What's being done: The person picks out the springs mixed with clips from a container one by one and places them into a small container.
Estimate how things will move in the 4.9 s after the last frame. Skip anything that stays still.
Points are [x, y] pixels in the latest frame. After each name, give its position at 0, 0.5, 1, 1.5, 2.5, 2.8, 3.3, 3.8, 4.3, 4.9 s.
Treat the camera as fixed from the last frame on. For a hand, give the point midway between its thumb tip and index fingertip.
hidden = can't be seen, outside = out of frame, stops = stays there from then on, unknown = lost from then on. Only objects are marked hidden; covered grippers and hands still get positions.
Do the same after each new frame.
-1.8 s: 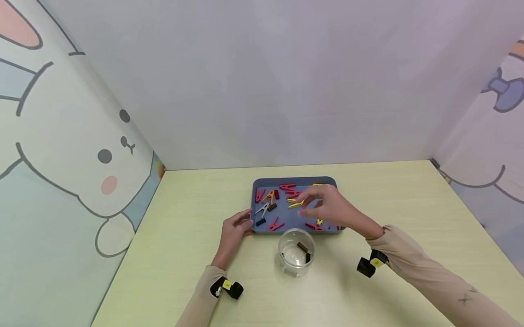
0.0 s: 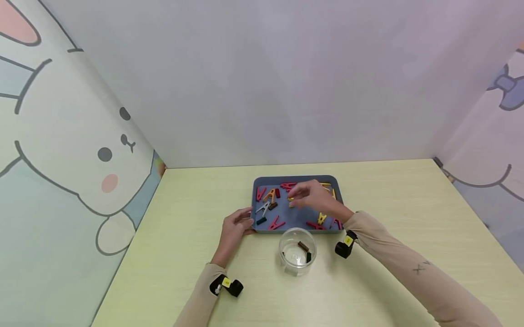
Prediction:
right hand: [290, 203] [287, 203] [282, 202] [278, 204] [274, 209] [274, 210] [277, 207] [276, 206] [280, 203] [285, 199]

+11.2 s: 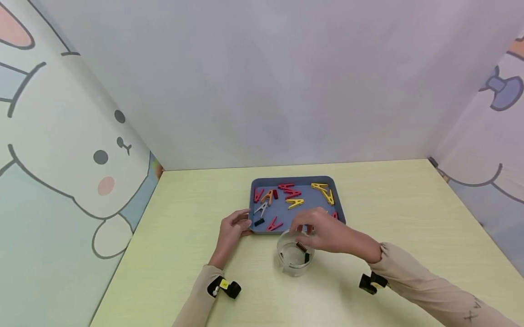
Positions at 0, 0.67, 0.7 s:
right hand: [294, 242] [289, 230] [289, 230]

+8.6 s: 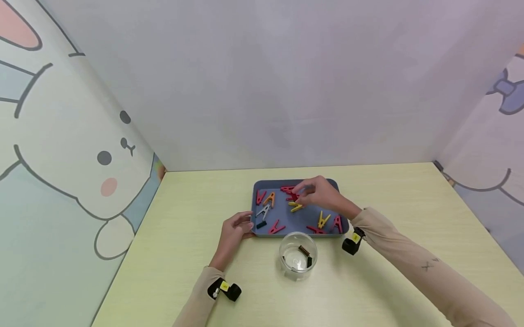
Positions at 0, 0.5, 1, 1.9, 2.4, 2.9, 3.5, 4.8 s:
red spring: [295, 196] [298, 200] [301, 203] [305, 217] [306, 225] [305, 232] [303, 240] [304, 262]
right hand: [296, 199] [301, 203] [305, 208] [309, 223] [311, 233] [310, 240] [306, 248] [302, 244]

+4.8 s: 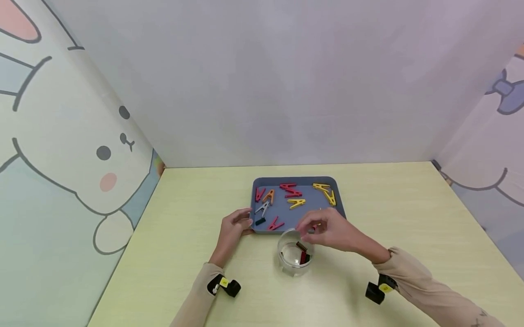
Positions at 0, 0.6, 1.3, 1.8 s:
right hand: [301, 239] [294, 227] [285, 217] [283, 213]

